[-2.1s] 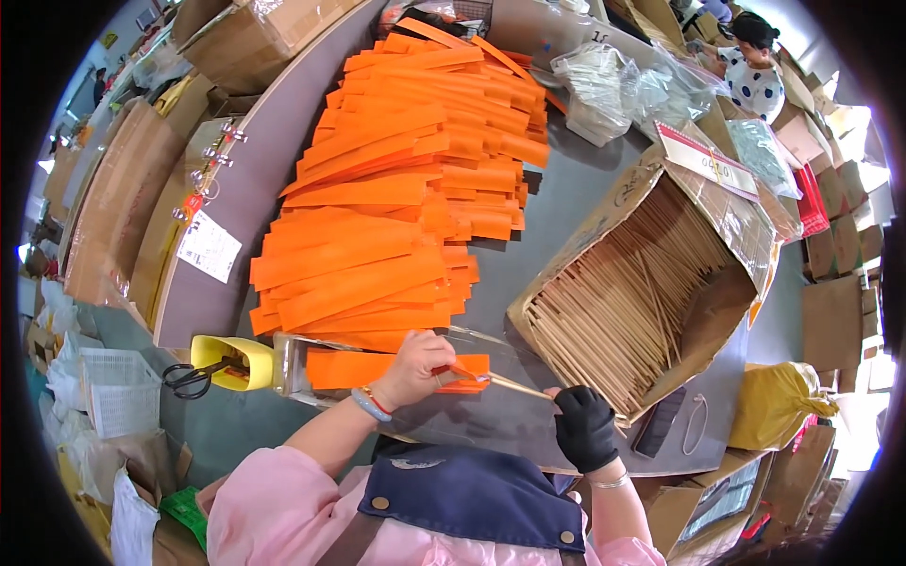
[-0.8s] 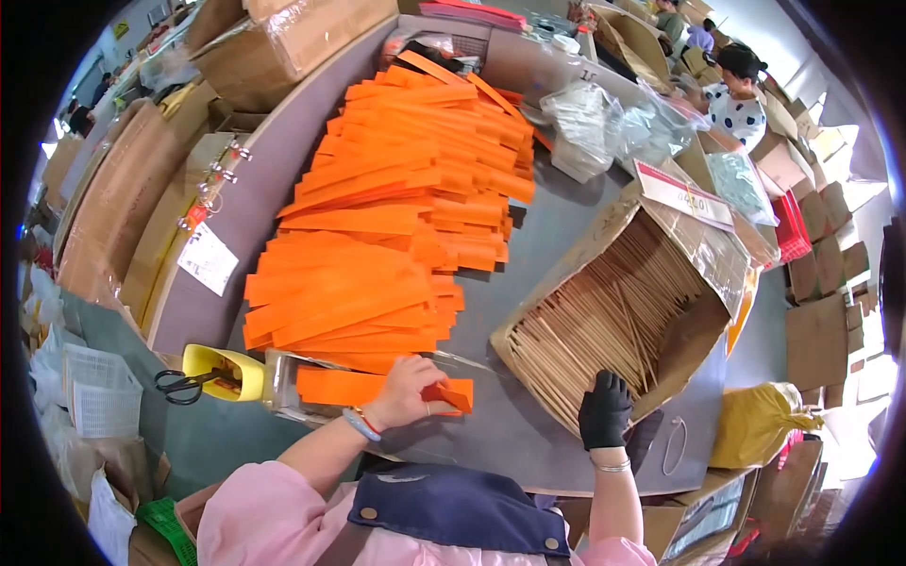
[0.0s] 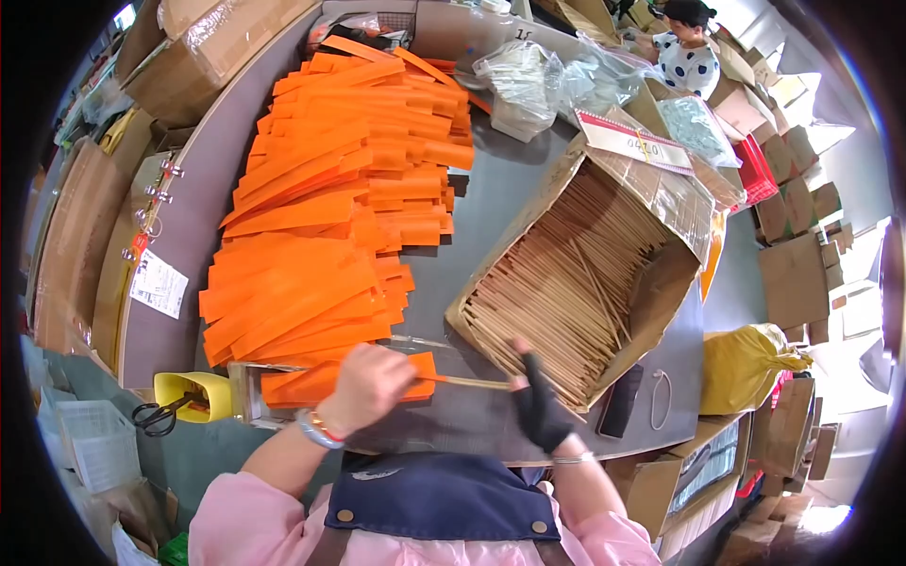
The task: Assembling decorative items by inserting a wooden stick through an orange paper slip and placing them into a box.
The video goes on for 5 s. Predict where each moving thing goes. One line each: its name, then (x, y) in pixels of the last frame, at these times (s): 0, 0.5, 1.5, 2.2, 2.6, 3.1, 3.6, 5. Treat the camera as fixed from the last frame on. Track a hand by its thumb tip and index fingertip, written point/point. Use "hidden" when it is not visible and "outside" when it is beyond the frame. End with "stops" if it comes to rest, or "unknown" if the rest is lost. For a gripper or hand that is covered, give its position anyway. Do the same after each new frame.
orange paper sleeve: hidden (345, 387) (346, 386) (319, 311) hidden hidden hidden hidden
pair of wooden sticks: hidden hidden hidden hidden hidden (522, 380) (469, 399) hidden
left hand: (421, 396)/(420, 387) (411, 387)/(406, 361) (410, 387)/(400, 380) (410, 370)/(406, 350) (413, 384)/(405, 363) (409, 390)/(398, 380) (419, 396)/(416, 388) (415, 390)/(405, 381)
right hand: (499, 389)/(505, 349) (532, 355)/(547, 322) (515, 400)/(515, 388) (511, 370)/(519, 345) (540, 365)/(544, 356) (535, 388)/(533, 381) (491, 410)/(488, 398) (524, 411)/(519, 400)

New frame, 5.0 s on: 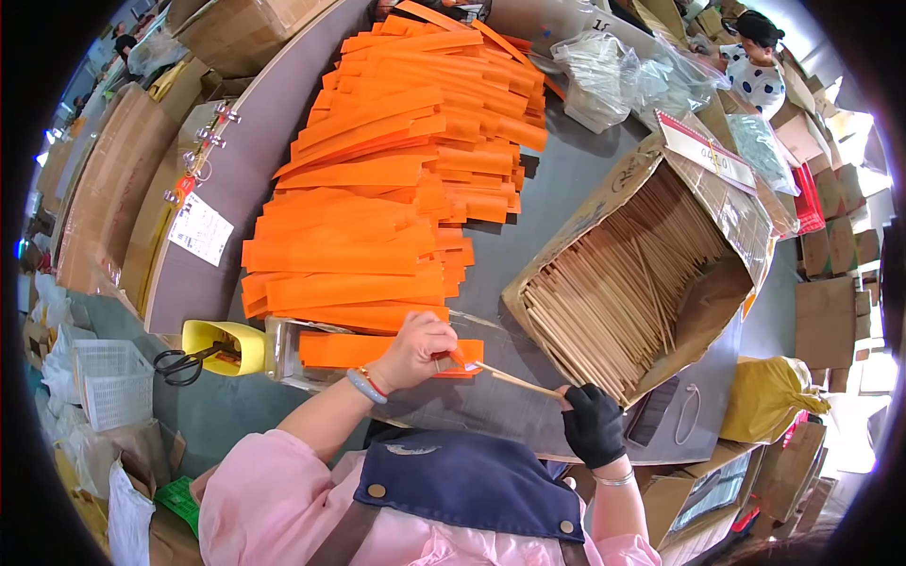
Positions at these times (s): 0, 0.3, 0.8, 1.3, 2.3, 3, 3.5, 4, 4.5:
pair of wooden sticks: (545, 392) (508, 382) hidden hidden hidden hidden hidden hidden hidden
orange paper sleeve: hidden hidden (390, 352) (391, 354) (418, 368) hidden hidden hidden hidden
pair of wooden sticks: hidden hidden hidden (571, 365) (533, 404) hidden hidden hidden hidden
left hand: (460, 366)/(451, 355) (465, 376)/(467, 369) (460, 361)/(459, 335) (461, 362)/(460, 338) (472, 387)/(474, 381) (454, 364)/(458, 333) (449, 355)/(451, 332) (440, 349)/(441, 326) (446, 348)/(442, 325)
right hand: (565, 404)/(561, 392) (551, 388)/(556, 356) (585, 360)/(592, 347) (583, 379)/(584, 367) (517, 405)/(521, 391) (605, 526)/(501, 549) (583, 552)/outside (580, 473)/(578, 474) (595, 455)/(603, 447)

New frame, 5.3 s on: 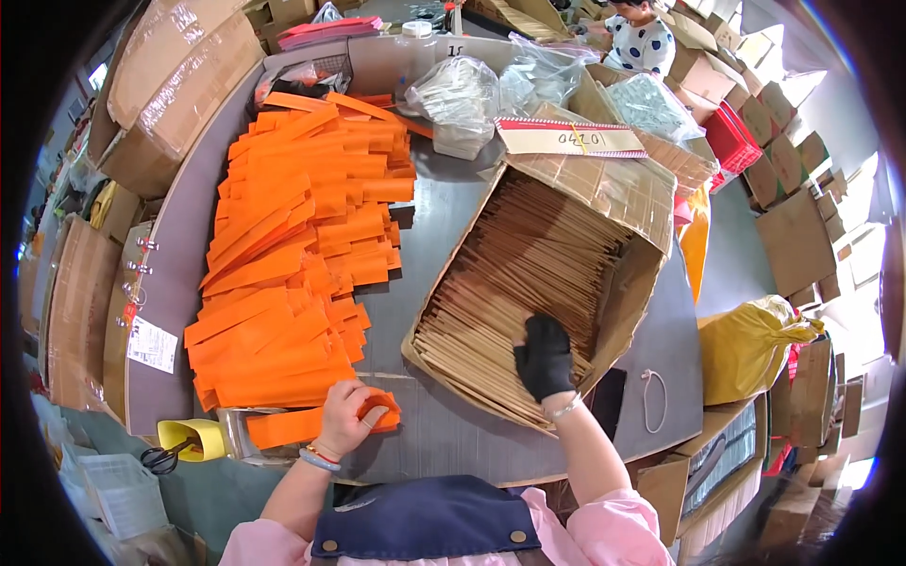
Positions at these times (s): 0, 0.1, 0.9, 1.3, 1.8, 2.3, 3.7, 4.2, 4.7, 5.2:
pair of wooden sticks: hidden hidden hidden (482, 418) (443, 426) hidden hidden hidden hidden hidden
left hand: (388, 412)/(373, 395) (389, 412)/(374, 395) (397, 429)/(380, 406) (393, 419)/(384, 413) (405, 433)/(403, 421) (377, 405)/(373, 382) (383, 426)/(382, 419) (384, 413)/(378, 395) stops
right hand: (518, 339)/(528, 315) (516, 349)/(523, 324) (526, 375)/(527, 366) (500, 427)/(495, 417) (467, 429)/(462, 418) (517, 368)/(523, 350) (451, 420)/(450, 379) (501, 373)/(503, 369) stops

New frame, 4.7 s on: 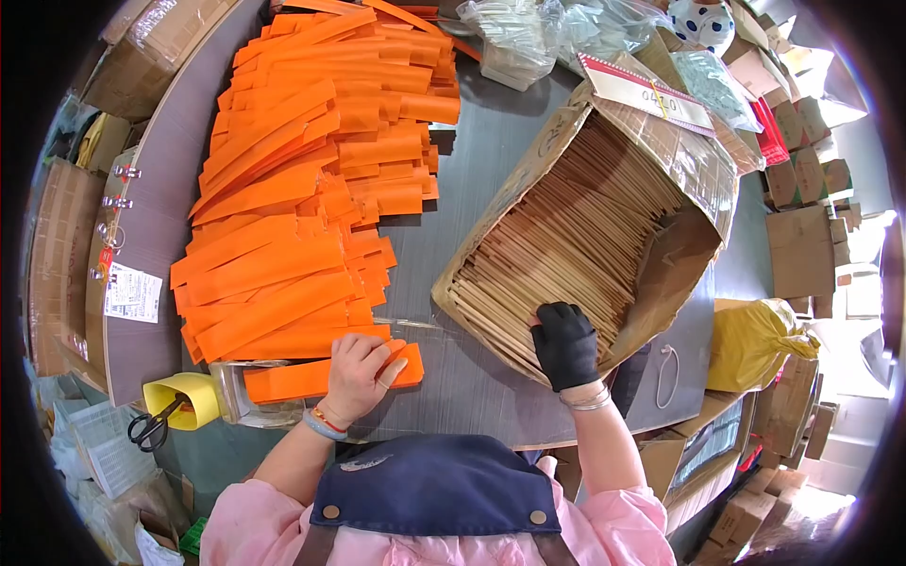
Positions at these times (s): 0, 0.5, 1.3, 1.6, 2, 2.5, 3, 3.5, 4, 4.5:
wooden stick: hidden hidden (543, 342) (556, 369) (578, 482) hidden hidden hidden hidden hidden
pair of wooden sticks: hidden hidden hidden hidden hidden hidden (543, 315) (498, 382) (471, 382) (499, 387)
left hand: (400, 364)/(397, 346) (401, 364)/(397, 347) (401, 358)/(398, 342) (399, 355)/(396, 338) (395, 360)/(392, 336) (407, 368)/(395, 341) (411, 373)/(392, 349) (406, 367)/(396, 360) (417, 382)/(411, 373) (408, 383)/(403, 374)
right hand: (534, 321)/(538, 316) (530, 323)/(538, 318) (556, 362)/(565, 353) (570, 389)/(575, 383) (581, 490)/(590, 481) (529, 352)/(536, 341) (550, 352)/(556, 339) (516, 393)/(505, 378) (492, 393)/(492, 380) (518, 396)/(524, 390)

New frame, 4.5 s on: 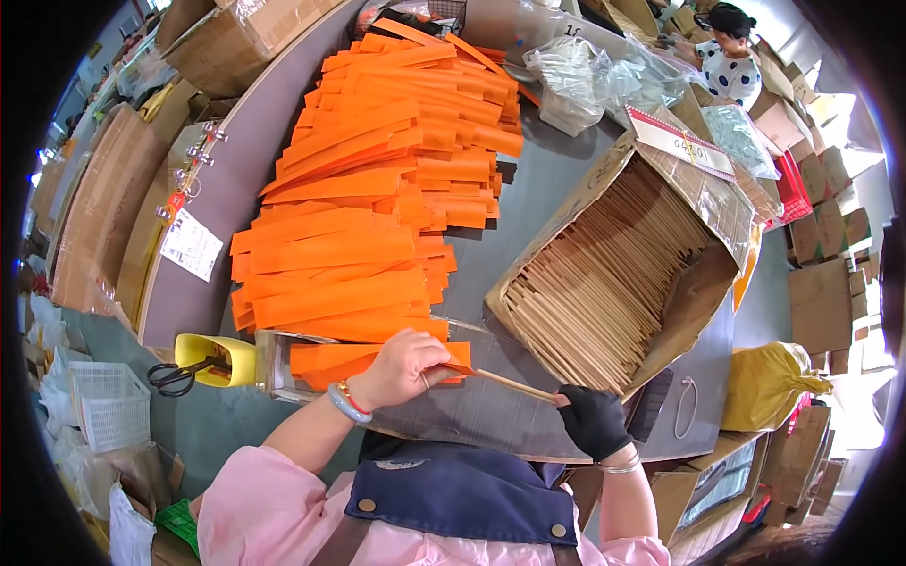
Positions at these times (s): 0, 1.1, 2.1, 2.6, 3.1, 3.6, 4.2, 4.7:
pair of wooden sticks: (535, 393) (514, 390) hidden hidden hidden hidden hidden hidden
pile of orange paper sleeves: (374, 184) (374, 184) (377, 173) (396, 164) (389, 132) (398, 144) (391, 156) (390, 166)
left hand: (453, 377)/(450, 367) (467, 385)/(469, 376) (383, 264)/(377, 199) (381, 331)/(393, 271) (395, 241)/(406, 186) (386, 272)/(392, 244) (385, 276)/(385, 245) (420, 351)/(407, 314)
right hand: (553, 401)/(558, 399) (531, 403)/(536, 395) (606, 358)/(616, 333) (635, 361)/(644, 337) (630, 295)/(642, 273) (635, 241)/(652, 224) (607, 259)/(627, 239) (546, 340)/(580, 299)

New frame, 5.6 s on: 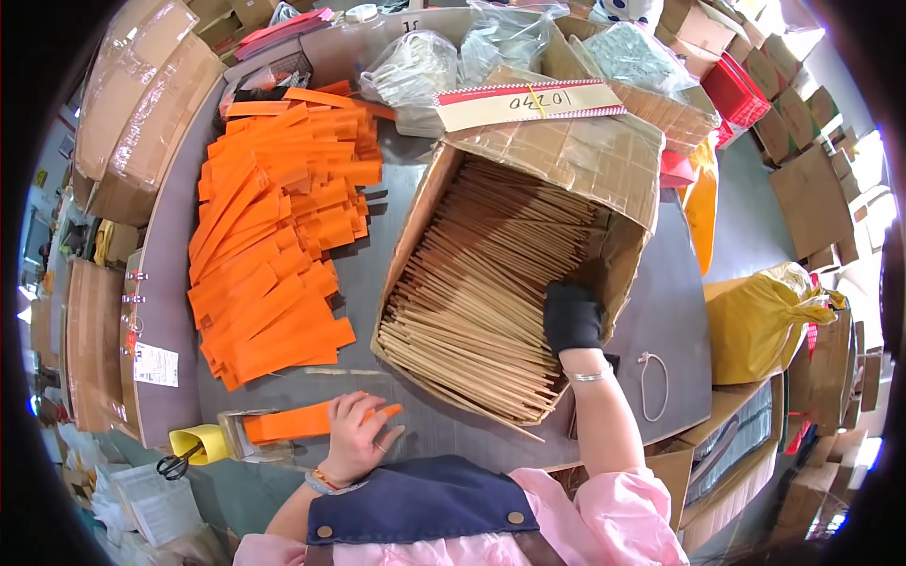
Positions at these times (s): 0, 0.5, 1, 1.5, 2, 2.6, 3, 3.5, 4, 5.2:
left hand: (398, 433)/(387, 413) (396, 428)/(387, 415) (382, 426)/(373, 411) (362, 428)/(352, 413) (383, 426)/(376, 411) (385, 435)/(379, 419) (373, 433)/(365, 418) (371, 430)/(361, 417) (359, 416)/(348, 404) (363, 416)/(349, 405)
right hand: (550, 304)/(552, 300) (618, 429)/(623, 427) (589, 448)/(594, 439) (570, 348)/(568, 342) (631, 459)/(633, 459) (572, 438)/(573, 427) (515, 373)/(517, 370) (518, 369)/(523, 366) (608, 497)/(614, 495) (523, 357)/(524, 345)

